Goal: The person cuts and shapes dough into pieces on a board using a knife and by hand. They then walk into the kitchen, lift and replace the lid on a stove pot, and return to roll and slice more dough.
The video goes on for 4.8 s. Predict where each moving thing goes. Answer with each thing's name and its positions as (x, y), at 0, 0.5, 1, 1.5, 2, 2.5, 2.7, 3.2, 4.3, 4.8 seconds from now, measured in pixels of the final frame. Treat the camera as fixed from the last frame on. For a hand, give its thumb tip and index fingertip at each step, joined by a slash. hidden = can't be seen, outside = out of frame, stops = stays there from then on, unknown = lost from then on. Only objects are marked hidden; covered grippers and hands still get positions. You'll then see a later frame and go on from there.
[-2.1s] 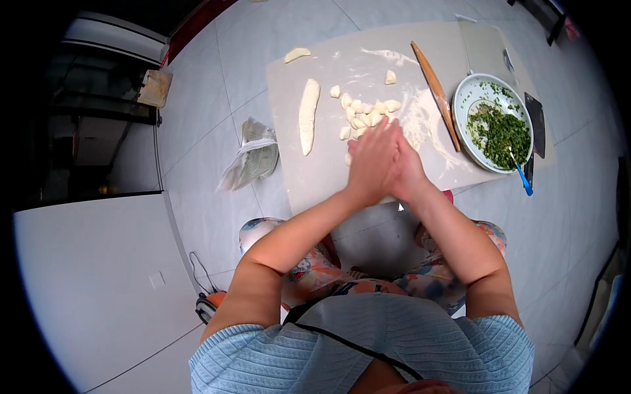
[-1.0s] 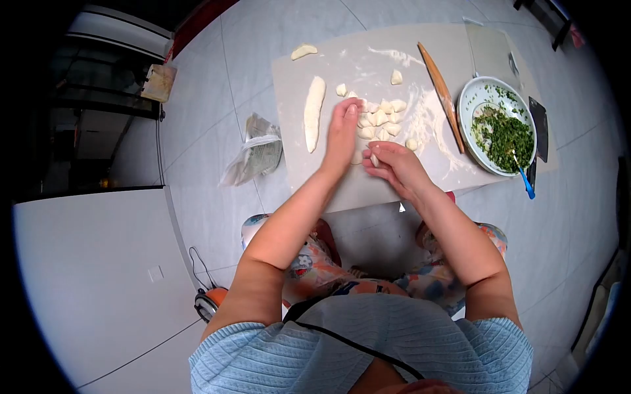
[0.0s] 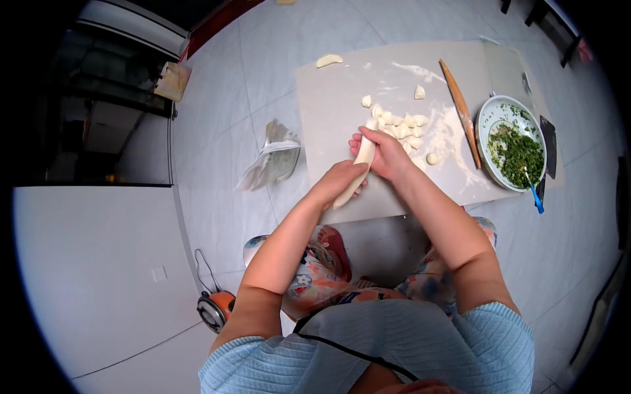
long dough log: (362, 163) (405, 165) (507, 155) (524, 159) (530, 155) (533, 160) (536, 161) (541, 160) (482, 159) (442, 161)
pile of small dough pieces: (399, 127) (399, 127) (407, 128) (382, 113) (370, 109) (367, 117) stops
small flattened dough round: (419, 164) (419, 164) (419, 164) (419, 164) (419, 164) (419, 167) (403, 166) (363, 164) stops
left hand: (364, 168)/(368, 175) (396, 196)/(394, 192) (404, 158)/(415, 139) (409, 128)/(415, 114) (415, 118)/(418, 105) (423, 174)/(428, 163) (398, 164)/(407, 154) (479, 206)/(491, 182) (413, 177)/(413, 152) (423, 170)/(420, 159)
right hand: (366, 128)/(358, 131) (416, 125)/(407, 127) (519, 119)/(502, 113) (536, 129)/(522, 122) (543, 127)/(531, 120) (546, 131)/(535, 123) (549, 133)/(538, 125) (553, 135)/(543, 126) (488, 131)/(478, 125) (450, 129)/(443, 121)

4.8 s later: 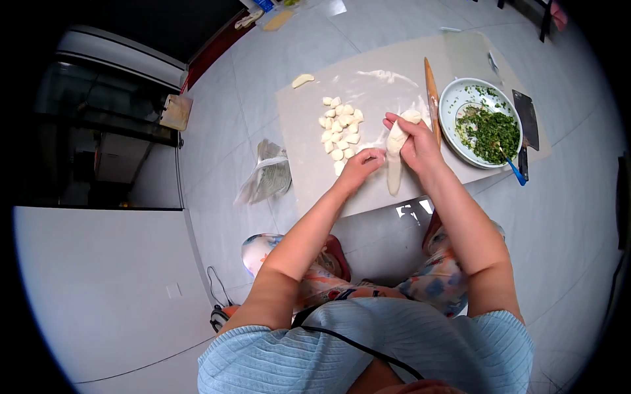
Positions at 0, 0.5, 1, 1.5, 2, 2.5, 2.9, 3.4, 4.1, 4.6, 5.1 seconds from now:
long dough log: (395, 148) (387, 159) (373, 147) (380, 180) (372, 149) (374, 160) (373, 157) (371, 155) (385, 151) (388, 127) (395, 127)
left hand: (386, 162)/(385, 152) (366, 174)/(368, 159) (366, 134)/(352, 116) (377, 199)/(373, 174) (361, 141)/(348, 123) (375, 171)/(364, 146) (369, 163)/(358, 141) (362, 150)/(349, 130) (393, 154)/(388, 135) (381, 110)/(384, 107) (393, 111)/(387, 95)
right hand: (400, 118)/(396, 113) (403, 145)/(405, 139) (370, 128)/(374, 107) (384, 188)/(381, 164) (368, 138)/(368, 117) (376, 159)/(376, 138) (373, 155)/(372, 129) (374, 144)/(377, 121) (415, 128)/(408, 132) (399, 105)/(379, 108) (409, 101)/(386, 108)

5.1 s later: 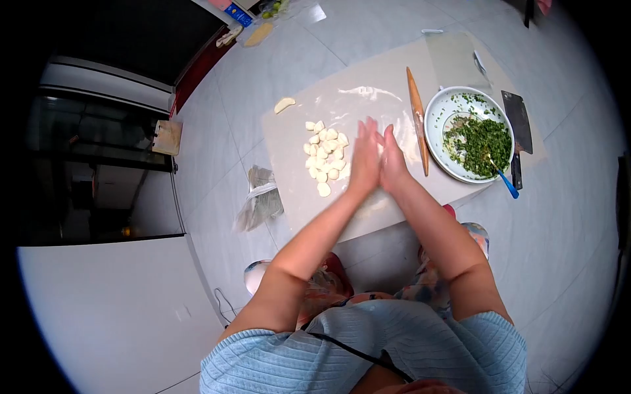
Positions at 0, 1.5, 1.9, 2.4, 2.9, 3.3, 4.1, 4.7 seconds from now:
long dough log: (380, 151) (366, 162) (359, 183) (357, 188) stops
pile of small dough pieces: (325, 154) (325, 154) (325, 154) (330, 155) (330, 166) (327, 152) stops
left hand: (375, 139)/(367, 119) (351, 199)/(346, 196) (347, 209)/(340, 199) (321, 130)/(308, 124) (336, 180)/(332, 159) (324, 123)/(310, 116) (365, 107)/(361, 92) (360, 153)/(365, 139)
right hand: (391, 125)/(369, 131) (375, 129)/(377, 124) (369, 137)/(370, 126) (363, 156)/(364, 141) (373, 154)/(374, 139) (375, 149)/(375, 134) (390, 135)/(393, 121) (364, 148)/(363, 146)

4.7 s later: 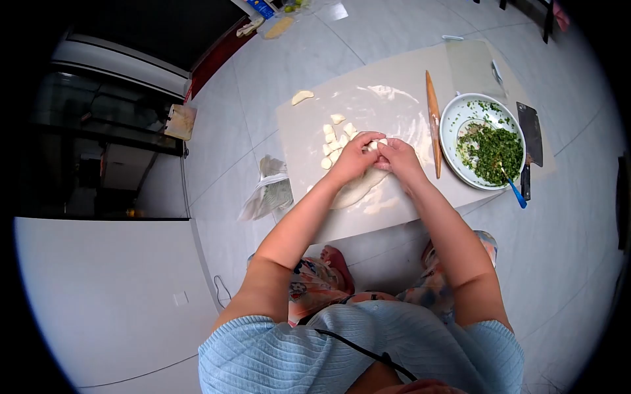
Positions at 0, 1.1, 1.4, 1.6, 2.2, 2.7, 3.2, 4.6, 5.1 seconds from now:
long dough log: (363, 186) (363, 186) (363, 186) (363, 186) (363, 186) (375, 172) (363, 186) (370, 181) (367, 190)
pile of small dough pieces: (338, 144) (354, 150) (359, 152) (356, 156) (363, 152) (355, 152) stops
left hand: (375, 150)/(381, 136) (363, 134)/(355, 120) (359, 174)/(361, 157) (326, 175)/(316, 160) (357, 172)/(359, 148) (356, 182)/(358, 160) (335, 211)/(339, 198) (337, 203)/(337, 194) (333, 204)/(331, 194)

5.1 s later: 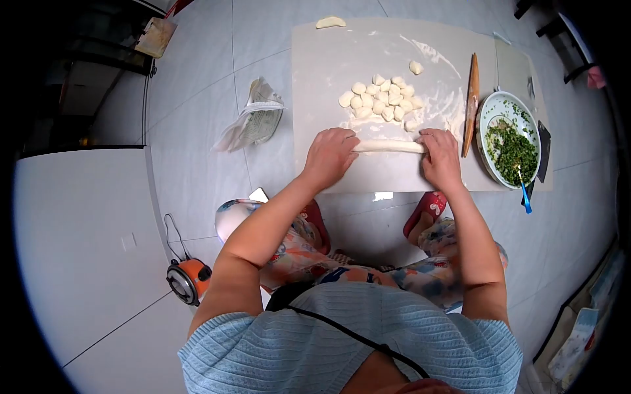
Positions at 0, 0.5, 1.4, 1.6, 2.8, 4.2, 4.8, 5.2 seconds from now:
left hand: (353, 152)/(356, 140) (363, 136)/(363, 124) (176, 166)/(172, 142) (96, 208)/(91, 189) (58, 230)/(57, 226) (67, 169)/(71, 177) (61, 169)/(65, 173) (57, 163)/(60, 168)
right hand: (429, 152)/(423, 138) (405, 132)/(408, 118) (386, 72)/(394, 57) (413, 44)/(418, 46) outside unknown

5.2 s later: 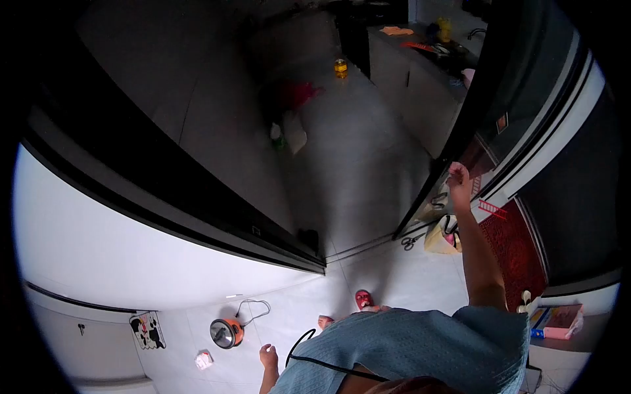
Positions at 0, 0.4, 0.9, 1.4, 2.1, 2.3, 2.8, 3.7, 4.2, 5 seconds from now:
black-framed sliding glass door: (498, 113) (467, 122) (428, 138) (392, 151) (364, 162) (368, 163) (380, 154) (468, 112) (511, 193) (511, 193)
left hand: (273, 347)/(270, 346) (280, 367)/(277, 366) (281, 385)/(278, 383) (277, 387)/(275, 386) (278, 392)/(278, 391) (274, 388)/(275, 387) (269, 372)/(268, 369) (336, 246)/(334, 241) (353, 164)/(351, 162) (333, 81)/(331, 84)
right hand: (451, 180)/(451, 167) (404, 207)/(407, 185) (350, 227)/(355, 204) (311, 244)/(317, 219) (290, 252)/(304, 222) (288, 243)/(307, 219) (299, 221)/(323, 209) (401, 180)/(418, 169) (448, 187)/(448, 189) (409, 140)/(409, 144)

